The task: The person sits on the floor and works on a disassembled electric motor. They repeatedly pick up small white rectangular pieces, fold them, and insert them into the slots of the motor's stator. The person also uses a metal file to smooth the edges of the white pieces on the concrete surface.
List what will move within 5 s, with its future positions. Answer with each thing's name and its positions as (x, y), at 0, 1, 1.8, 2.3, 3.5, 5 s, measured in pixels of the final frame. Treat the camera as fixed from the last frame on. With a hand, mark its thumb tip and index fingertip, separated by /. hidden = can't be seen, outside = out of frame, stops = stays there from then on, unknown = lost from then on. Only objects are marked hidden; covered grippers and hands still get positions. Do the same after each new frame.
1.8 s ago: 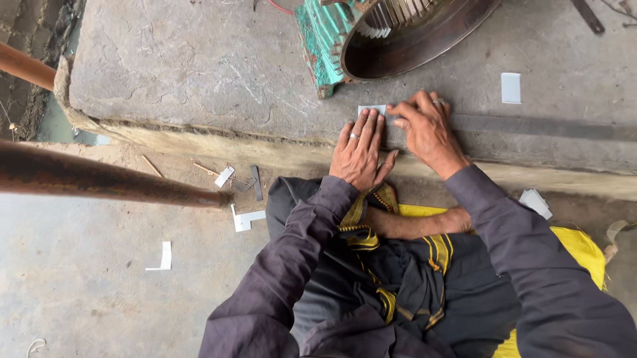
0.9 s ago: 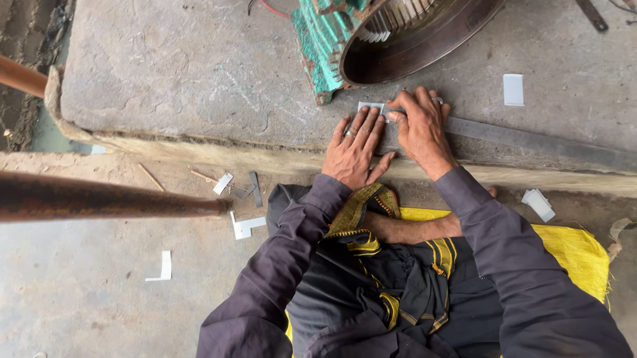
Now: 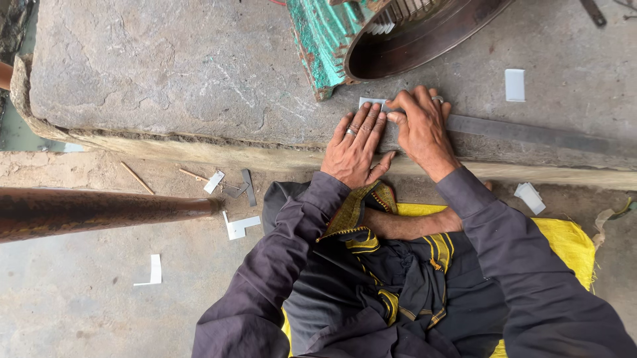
white rectangular insulation piece: (372, 107) (366, 108) (362, 131) (439, 244) (448, 276) (402, 105)
long steel ruler: (523, 133) (510, 125) (524, 112) (517, 114) stops
left hand: (392, 154)/(381, 111) (395, 155)/(383, 114) (365, 151)/(377, 129) (426, 238)/(426, 232) (431, 283)/(436, 263) (388, 109)/(386, 96)
right hand: (391, 113)/(391, 106) (384, 100)/(384, 91) (392, 94)/(388, 89) (465, 245)/(418, 239) (453, 296)/(469, 267) (404, 113)/(407, 98)

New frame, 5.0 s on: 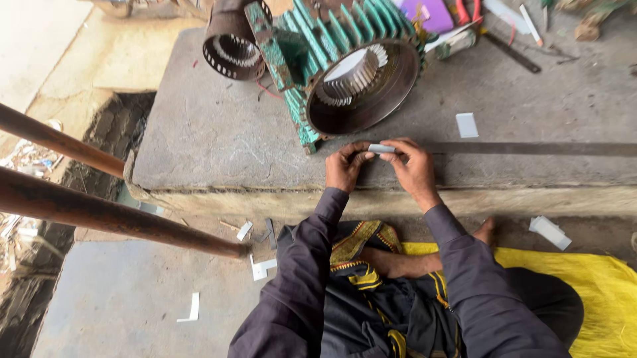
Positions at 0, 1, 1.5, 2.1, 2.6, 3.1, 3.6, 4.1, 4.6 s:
white rectangular insulation piece: (381, 149) (380, 150) (378, 149) (374, 146) (366, 101) (368, 104) (370, 103) (372, 102) (362, 105)
left hand: (371, 153)/(369, 144) (372, 149)/(372, 144) (372, 149)/(372, 144) (363, 145)/(363, 138) (271, 133)/(271, 129) (274, 135)/(275, 130) stops
right hand: (381, 155)/(383, 143) (385, 150)/(385, 146) (383, 150)/(383, 145) (374, 143)/(375, 139) (360, 95)/(363, 91) (361, 97)/(363, 92) (362, 95)/(365, 91) (362, 93)/(364, 91) (360, 102)/(362, 92)

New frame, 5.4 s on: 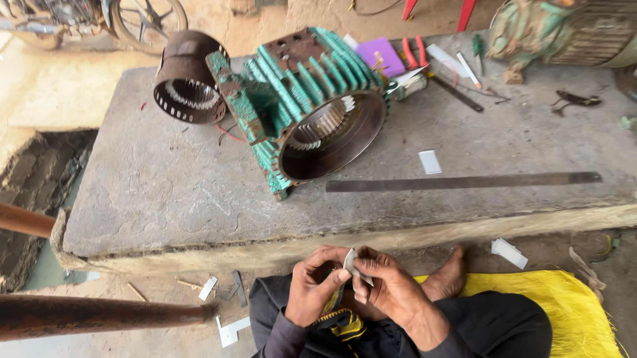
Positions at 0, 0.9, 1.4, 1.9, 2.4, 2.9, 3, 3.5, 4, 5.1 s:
white rectangular insulation piece: (354, 266) (333, 194) (339, 197) (331, 202) (336, 201) (344, 205) (337, 209) (356, 193) (354, 163) (372, 121)
left hand: (350, 275)/(352, 256) (334, 201)/(323, 183) (335, 202)/(332, 188) (332, 207)/(331, 197) (330, 205)/(331, 197) (339, 206)/(341, 199) (337, 206)/(339, 202) (313, 198)/(314, 191) (256, 189)/(245, 182) (252, 187)/(245, 181)
right hand: (361, 261)/(357, 264) (389, 187)/(387, 182) (341, 211)/(343, 184) (338, 211)/(336, 204) (341, 208)/(339, 202) (350, 208)/(349, 204) (348, 208)/(347, 205) (359, 195)/(357, 190) (353, 165)/(353, 162) (366, 114)/(366, 112)

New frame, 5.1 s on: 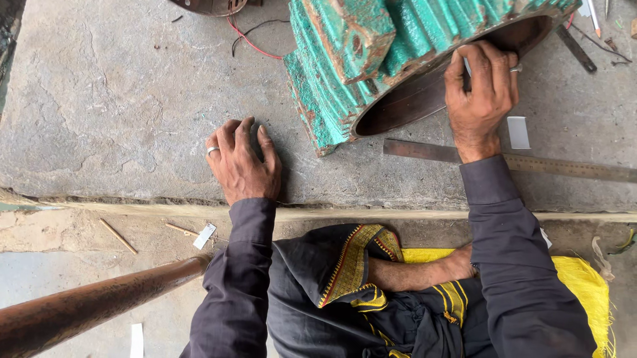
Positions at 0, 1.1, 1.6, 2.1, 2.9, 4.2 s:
right hand: (459, 52)/(464, 49) (466, 54)/(466, 50) (475, 53)/(472, 48) (475, 52)/(471, 43) (475, 50)/(476, 55) (460, 71)/(487, 51)

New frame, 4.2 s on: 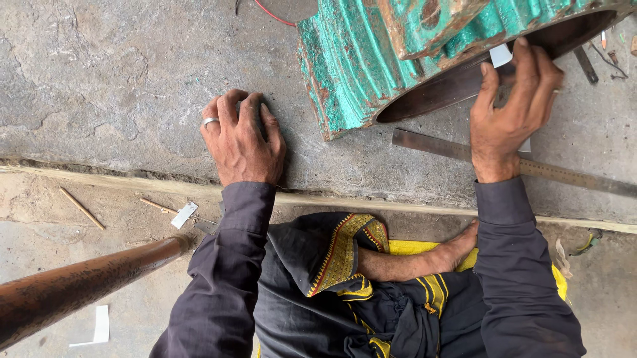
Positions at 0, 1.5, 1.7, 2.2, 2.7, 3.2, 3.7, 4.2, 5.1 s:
white rectangular insulation piece: (501, 55) (492, 36) (492, 36) (492, 36) (492, 37) (494, 34) (496, 36) (498, 32) hidden
right hand: (486, 60)/(520, 41) (487, 101)/(493, 92) (463, 103)/(470, 91) (480, 94)/(488, 78) (503, 41)/(503, 36) (504, 51)/(532, 38) (497, 62)/(569, 8) (500, 50)/(604, 11) (504, 47)/(599, 11)

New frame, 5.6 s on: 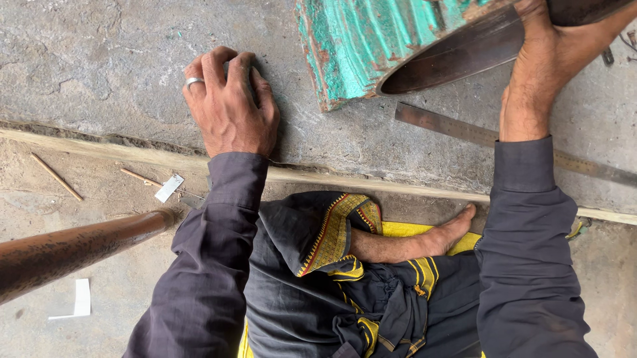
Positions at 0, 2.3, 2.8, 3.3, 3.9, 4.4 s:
white rectangular insulation piece: (537, 116) (537, 116) (537, 116) (537, 116) (537, 116) (462, 255)
left hand: (254, 76)/(247, 60) outside outside (500, 9)/outside (272, 300)/(266, 280) (451, 296)/(446, 250)
right hand: (521, 17)/outside (402, 101)/(408, 110) (397, 101)/(403, 107) (413, 97)/(419, 106) (513, 123)/(517, 116) (468, 239)/(455, 238)

